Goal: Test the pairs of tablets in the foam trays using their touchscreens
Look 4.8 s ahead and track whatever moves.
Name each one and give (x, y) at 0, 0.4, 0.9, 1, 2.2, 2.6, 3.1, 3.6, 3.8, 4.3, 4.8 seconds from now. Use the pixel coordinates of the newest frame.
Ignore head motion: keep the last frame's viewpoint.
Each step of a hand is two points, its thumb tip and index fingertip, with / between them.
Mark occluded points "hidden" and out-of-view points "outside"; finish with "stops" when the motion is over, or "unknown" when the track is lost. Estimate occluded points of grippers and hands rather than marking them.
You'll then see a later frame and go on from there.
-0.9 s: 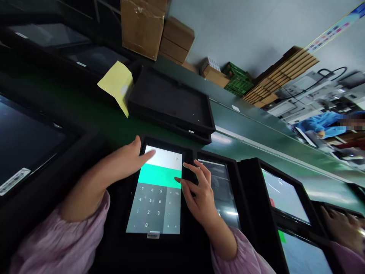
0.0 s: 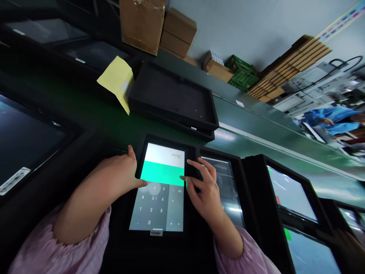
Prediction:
left hand: (144, 181)/(128, 145) (145, 176)/(131, 144) (146, 162)/(129, 136) (145, 158)/(130, 135) unknown
right hand: (190, 178)/(179, 178) (188, 179)/(178, 177) (220, 174)/(212, 171) (219, 174)/(211, 172) (222, 175)/(206, 176) (221, 176)/(207, 179) (228, 174)/(213, 174) (224, 175)/(210, 178) (229, 173)/(216, 172) (223, 174)/(212, 168) (227, 174)/(214, 175)

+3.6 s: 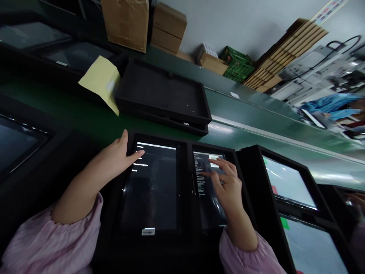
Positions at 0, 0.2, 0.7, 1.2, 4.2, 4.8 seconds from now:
black foam tray with two tablets: (20, 158) (20, 158) (20, 158) (20, 158) (191, 200) (185, 191)
left hand: (142, 149)/(122, 130) (140, 147)/(122, 130) (138, 146)/(136, 138) (142, 146)/(133, 132) (128, 176)/(127, 145) (183, 147)/(182, 122)
right hand: (214, 170)/(201, 174) (219, 168)/(207, 168) (213, 169)/(203, 163) (217, 168)/(205, 171) unknown

